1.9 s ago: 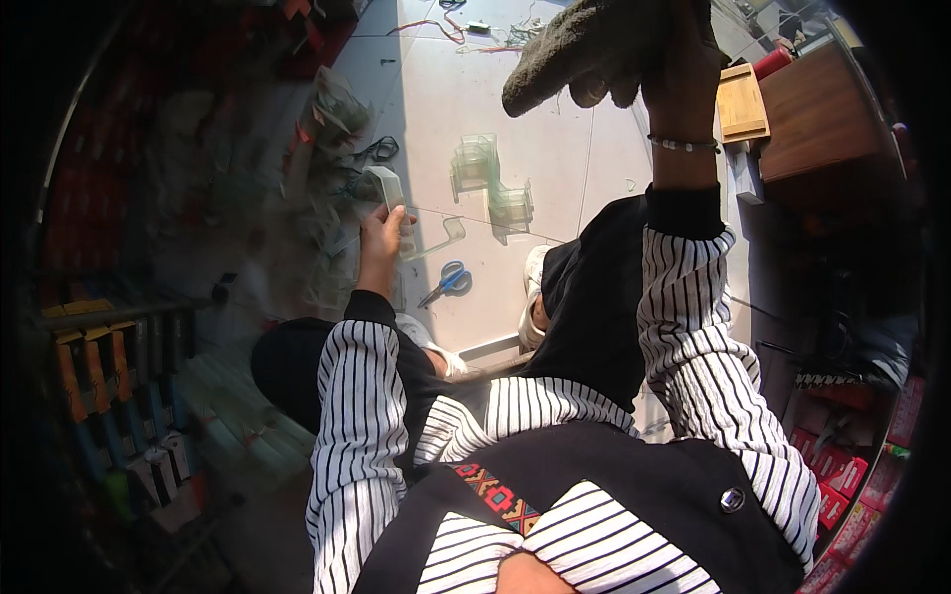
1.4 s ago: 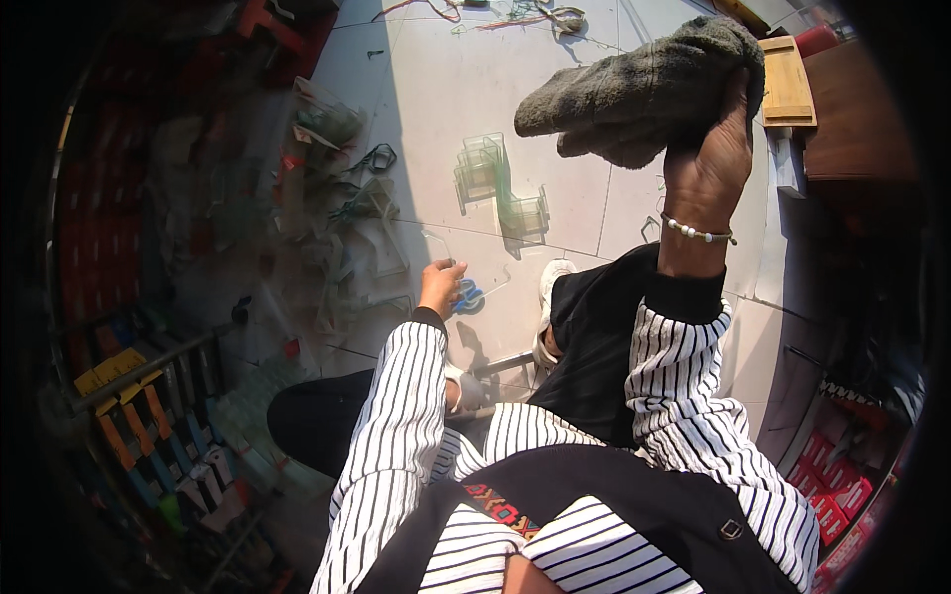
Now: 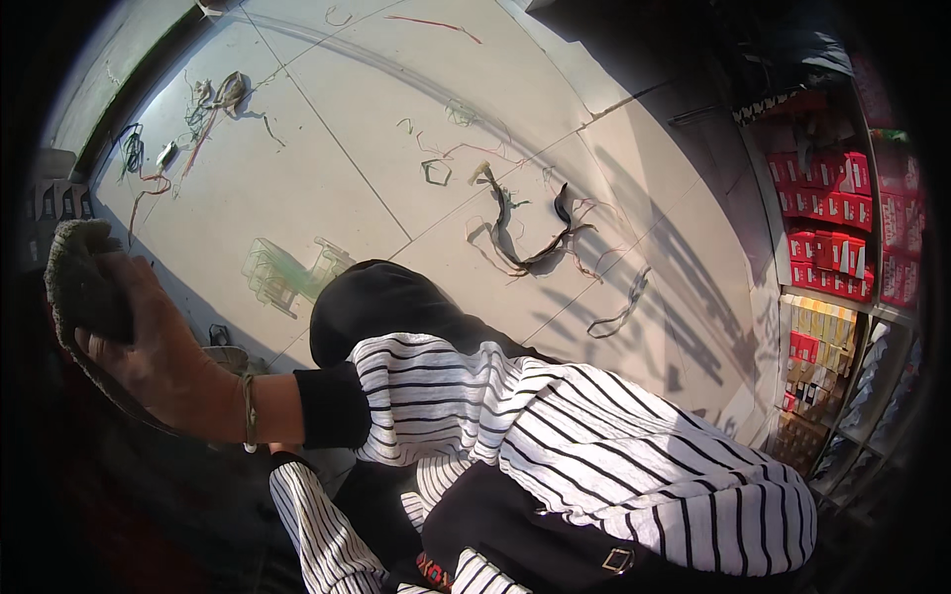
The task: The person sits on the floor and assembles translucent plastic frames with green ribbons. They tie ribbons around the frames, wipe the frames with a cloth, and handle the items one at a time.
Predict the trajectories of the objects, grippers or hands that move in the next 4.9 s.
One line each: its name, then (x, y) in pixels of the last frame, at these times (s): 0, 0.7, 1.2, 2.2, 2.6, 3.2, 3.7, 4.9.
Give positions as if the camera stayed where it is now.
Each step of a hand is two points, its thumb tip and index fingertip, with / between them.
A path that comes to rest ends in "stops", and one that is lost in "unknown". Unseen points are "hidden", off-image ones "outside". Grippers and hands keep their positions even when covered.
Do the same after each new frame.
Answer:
grey cloth: (86, 290) (422, 257) hidden hidden hidden hidden hidden hidden
green ribbon: (220, 336) (220, 336) (220, 336) (220, 336) (234, 324) (192, 356) (116, 481) (164, 438)
left hand: (267, 391)/(273, 386) (240, 446)/(245, 442) (228, 496)/(227, 482) (214, 360)/(210, 357) (238, 331)/(216, 330) (201, 359)/(198, 358) (132, 491)/(134, 481) (176, 495)/(178, 477)
right hand: (87, 334)/(92, 251) (421, 281)/(434, 248) (442, 194)/(439, 177) (329, 435)/(315, 416) (331, 473)/(320, 463) (317, 471)/(303, 460) (209, 496)/(191, 468) (158, 445)/(179, 440)

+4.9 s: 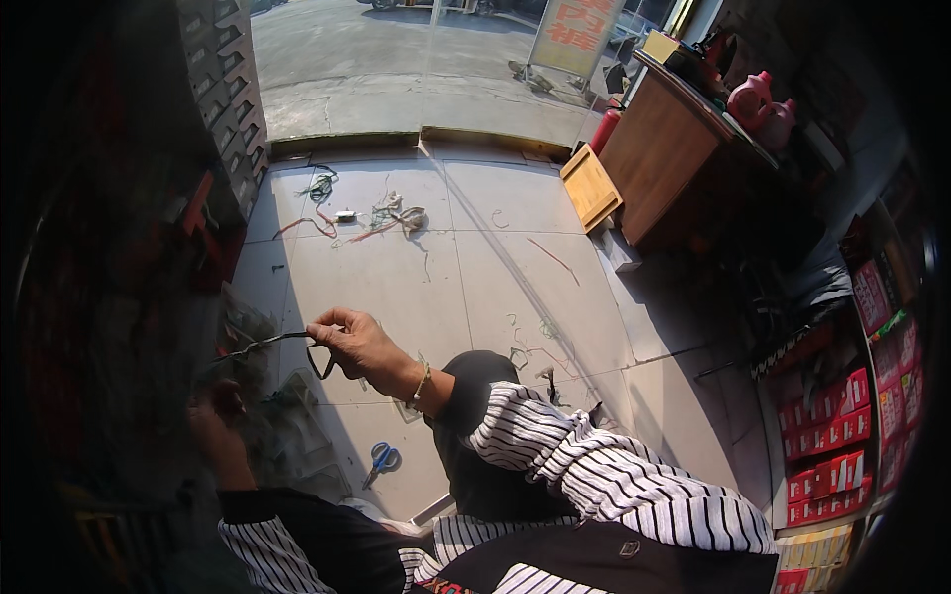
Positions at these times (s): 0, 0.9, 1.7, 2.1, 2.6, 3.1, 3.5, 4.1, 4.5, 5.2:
green ribbon: (282, 339) (290, 333) (287, 402) (312, 362) (282, 395) (293, 392) (313, 372) (343, 324) (347, 312) (311, 334)
left hand: (201, 383)/(219, 378) (149, 411)/(154, 398) (207, 365)/(221, 355) (273, 371)/(319, 380) (200, 365)/(210, 358) (160, 387)/(170, 381) (156, 392)/(168, 392) (147, 397)/(146, 382) (158, 383)/(164, 371) (357, 375)/(359, 354)
right hand: (311, 325)/(313, 342) (327, 325)/(337, 330) (317, 410)/(321, 403) (326, 371)/(323, 368) (337, 398)/(342, 389) (401, 369)/(417, 354) (445, 330)/(465, 322) (510, 267)/(516, 266) (513, 238)/(513, 236) (325, 296)/(321, 293)

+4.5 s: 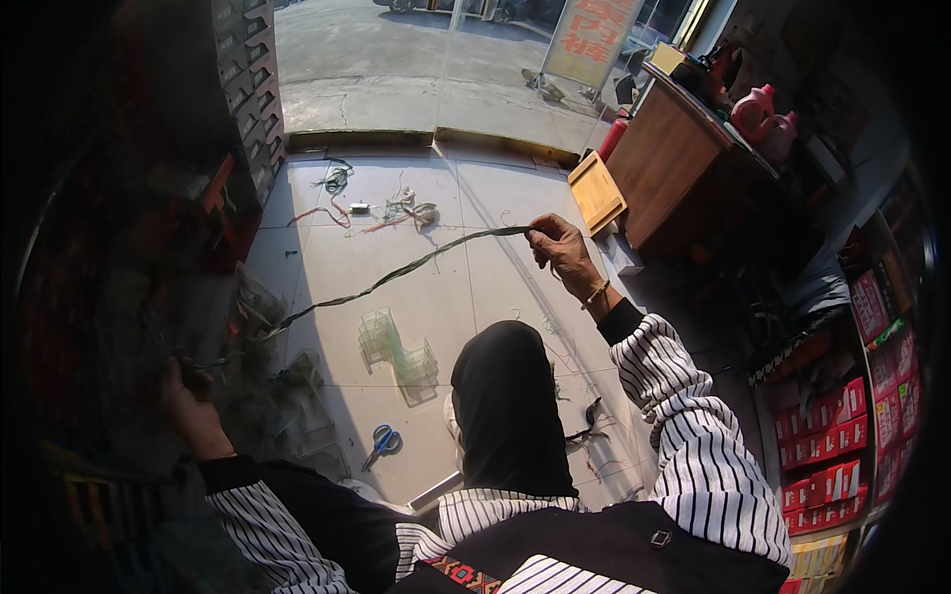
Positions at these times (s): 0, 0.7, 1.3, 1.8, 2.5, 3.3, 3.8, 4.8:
green ribbon: (371, 290) (341, 304) (325, 313) (330, 330) (333, 328) (332, 333) (338, 329) (352, 334)
left hand: (166, 357)/(172, 346) (376, 352)/(378, 334) (320, 333)/(322, 329) (333, 340)/(330, 340) (333, 338)/(333, 341) (340, 344)/(342, 349) (345, 344)/(345, 350) (350, 334)/(356, 336)
right hand: (528, 232)/(528, 231) (353, 271)/(349, 269) (335, 331)/(330, 336) (344, 349)/(343, 347) (350, 347)/(347, 349) (351, 350)/(350, 350) (351, 349)/(353, 348) (369, 339)/(364, 337)

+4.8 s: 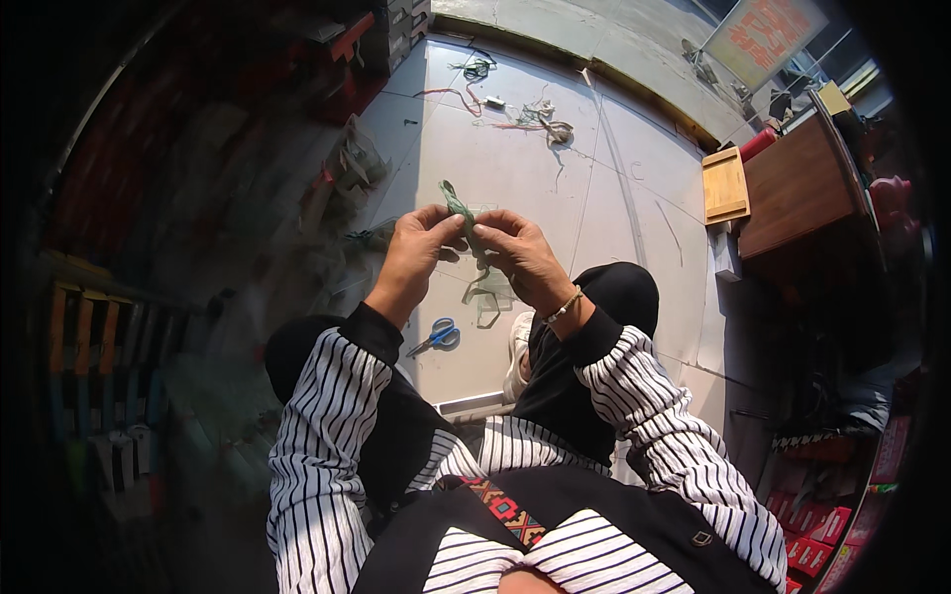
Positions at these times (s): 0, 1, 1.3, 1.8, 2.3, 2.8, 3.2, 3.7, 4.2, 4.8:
green ribbon: (462, 217) (459, 221) (450, 224) (450, 217) (448, 220) (450, 224) (450, 222) (452, 222) (476, 209) (574, 216)
left hand: (461, 216)/(465, 221) (466, 227)/(467, 228) (461, 233)/(457, 233) (453, 238)/(448, 240) (452, 236)/(447, 239) (456, 239)/(449, 242) (453, 239)/(448, 242) (452, 241)/(446, 244) (355, 183)/(357, 190) (180, 232)/(188, 240)
right hand: (479, 228)/(473, 225) (475, 230)/(471, 224) (462, 236)/(457, 231) (458, 241)/(454, 241) (456, 241)/(452, 243) (456, 241)/(457, 243) (454, 245)/(456, 244) (456, 243)/(456, 245) (581, 173)/(577, 180) (741, 199)/(741, 201)

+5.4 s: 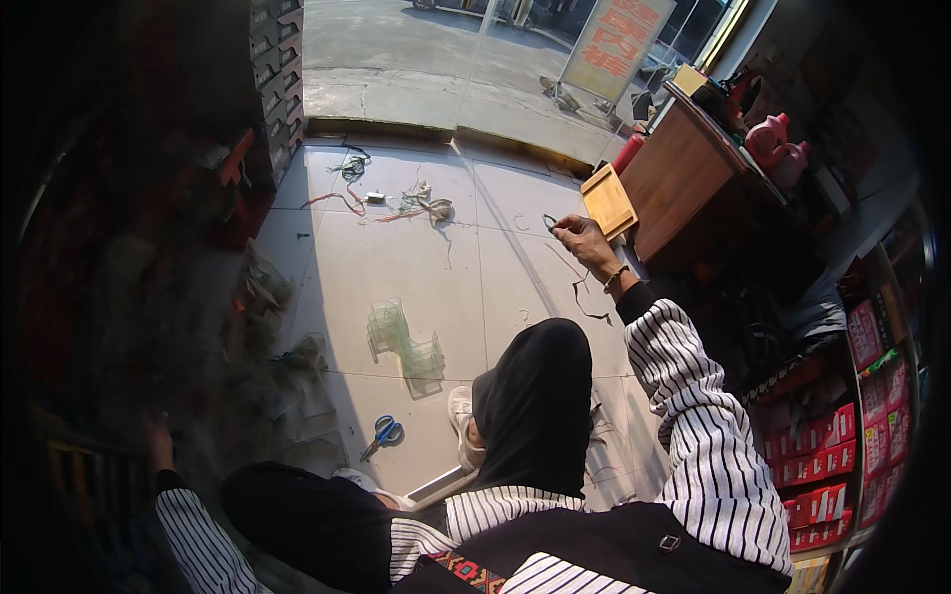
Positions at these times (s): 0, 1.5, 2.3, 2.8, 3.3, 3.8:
green ribbon: (576, 275) (463, 326) (454, 324) (433, 295) (472, 234) (475, 249)
left hand: (162, 423)/(149, 417) (306, 389)/(306, 388) (364, 345)/(363, 358) (380, 302)/(383, 316) (404, 363)/(390, 373) (407, 360)/(394, 361)
right hand: (554, 233)/(553, 234) (584, 282)/(601, 278) (563, 280)/(550, 252) (441, 285)/(443, 294) (500, 243)/(499, 248) (500, 251)/(503, 253)

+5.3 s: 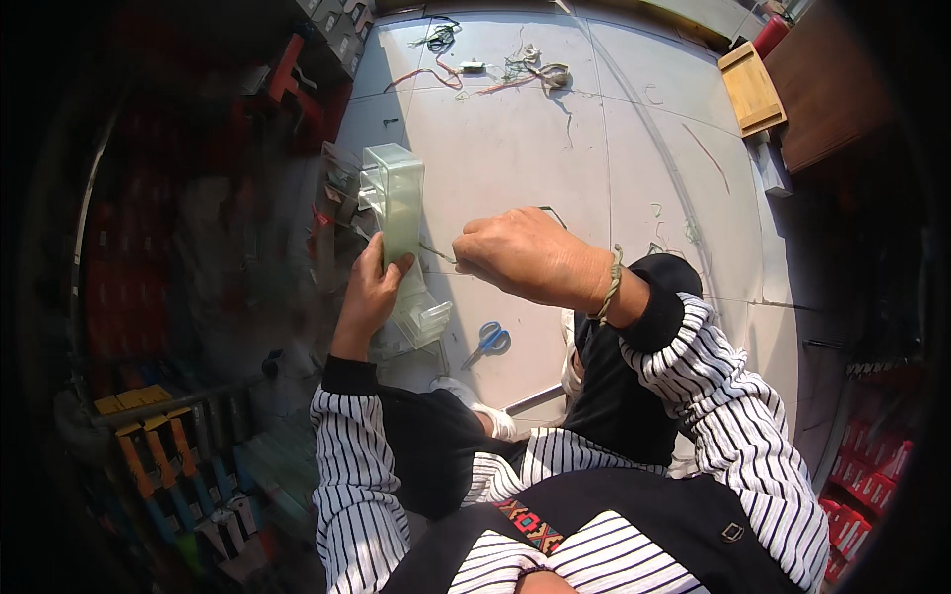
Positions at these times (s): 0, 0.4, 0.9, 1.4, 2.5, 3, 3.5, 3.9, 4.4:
stack of translucent plastic frames: (398, 245) (497, 337) (405, 307) (471, 303) (405, 301) (483, 387) (379, 380) (454, 406) (480, 448)
green ribbon: (443, 257) (506, 271) (468, 273) (545, 263) (428, 282) (471, 293) (416, 294) (466, 337) (475, 403)
left hand: (407, 256)/(408, 248) (485, 331)/(493, 323) (423, 315)/(407, 296) (457, 313)/(457, 301) (416, 293)/(407, 279) (482, 353)/(491, 346) (420, 321)/(417, 301) (468, 359)/(447, 353) (449, 432)/(441, 431)
right hand: (473, 267)/(479, 261) (489, 260)/(495, 252) (503, 262)/(515, 267) (475, 327)/(469, 321) (466, 301)/(470, 292) (500, 332)/(494, 319) (465, 290)/(466, 299) (463, 357)/(489, 344) (498, 400)/(521, 387)

